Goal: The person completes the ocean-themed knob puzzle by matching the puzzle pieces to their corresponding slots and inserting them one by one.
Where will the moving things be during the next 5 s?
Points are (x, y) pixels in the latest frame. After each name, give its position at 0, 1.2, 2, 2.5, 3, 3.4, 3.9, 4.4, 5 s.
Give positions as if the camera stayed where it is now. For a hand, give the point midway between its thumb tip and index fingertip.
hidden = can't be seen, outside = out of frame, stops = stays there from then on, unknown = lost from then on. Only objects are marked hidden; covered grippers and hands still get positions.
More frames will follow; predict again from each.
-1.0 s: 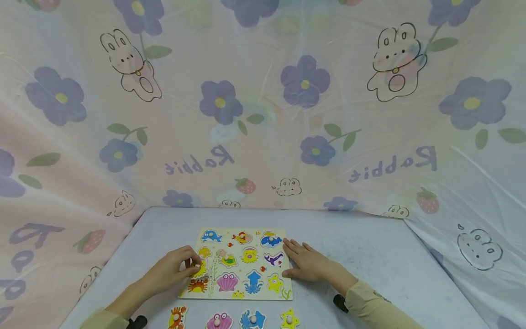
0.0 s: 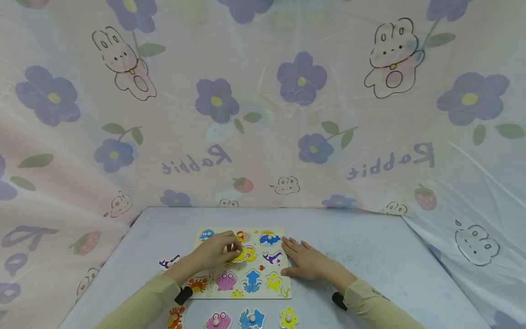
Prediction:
purple whale puzzle piece: (169, 262) (169, 262) (169, 262) (169, 262) (169, 262) (169, 262) (169, 262) (172, 261) (194, 252)
left hand: (242, 255) (252, 257) (245, 250) (214, 248) (180, 257) (172, 263) (173, 267) (174, 266) (196, 257)

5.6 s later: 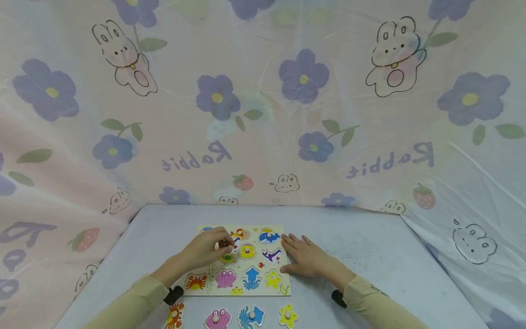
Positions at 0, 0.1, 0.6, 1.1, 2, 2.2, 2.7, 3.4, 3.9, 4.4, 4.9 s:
purple whale puzzle piece: (230, 244) (239, 246) (266, 251) (272, 255) stops
left hand: (234, 251) (241, 252) (266, 257) (276, 259) (278, 262) (278, 261) (256, 250) (199, 267) (179, 307) (179, 320) (179, 314)

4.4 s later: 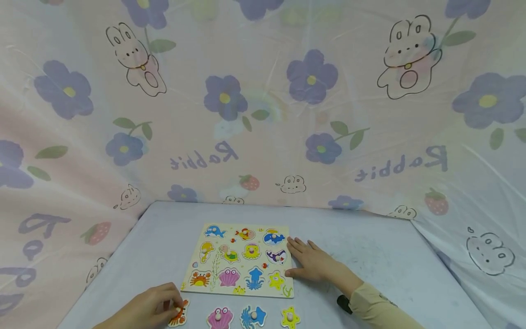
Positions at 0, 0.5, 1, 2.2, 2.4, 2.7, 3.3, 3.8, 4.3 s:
orange crab puzzle piece: (178, 312) (178, 308) (195, 289) (201, 278) stops
left hand: (182, 316) (182, 310) (194, 292) (202, 280) (202, 281) (202, 280) (213, 287) (222, 310) (225, 323)

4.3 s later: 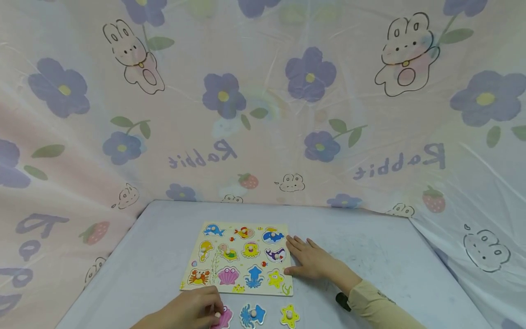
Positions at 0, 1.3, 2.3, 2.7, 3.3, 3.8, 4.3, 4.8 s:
pink shell puzzle piece: (219, 316) (224, 296) (227, 274) stops
left hand: (225, 321) (225, 300) (229, 278) (231, 278) (231, 277) (242, 282) (255, 309) (258, 318)

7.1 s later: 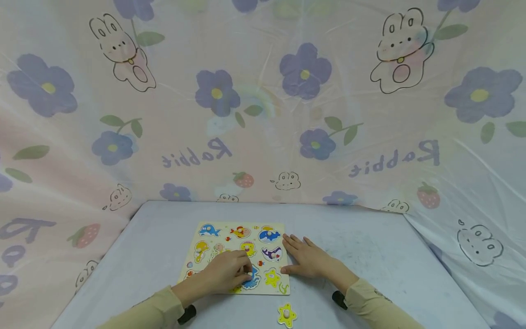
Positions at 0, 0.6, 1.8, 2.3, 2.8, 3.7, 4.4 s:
yellow starfish puzzle piece: (287, 315) (287, 315) (287, 315) (287, 315) (287, 316) (286, 316) (273, 289)
left hand: (253, 278) (254, 277) (271, 285) (287, 309) (292, 319) (292, 319) (279, 294)

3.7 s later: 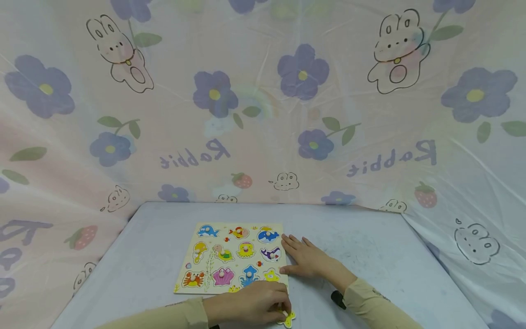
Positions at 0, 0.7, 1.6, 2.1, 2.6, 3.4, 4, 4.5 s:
yellow starfish puzzle piece: (286, 316) (273, 289) (270, 277) stops
left hand: (291, 320) (278, 294) (274, 281) stops

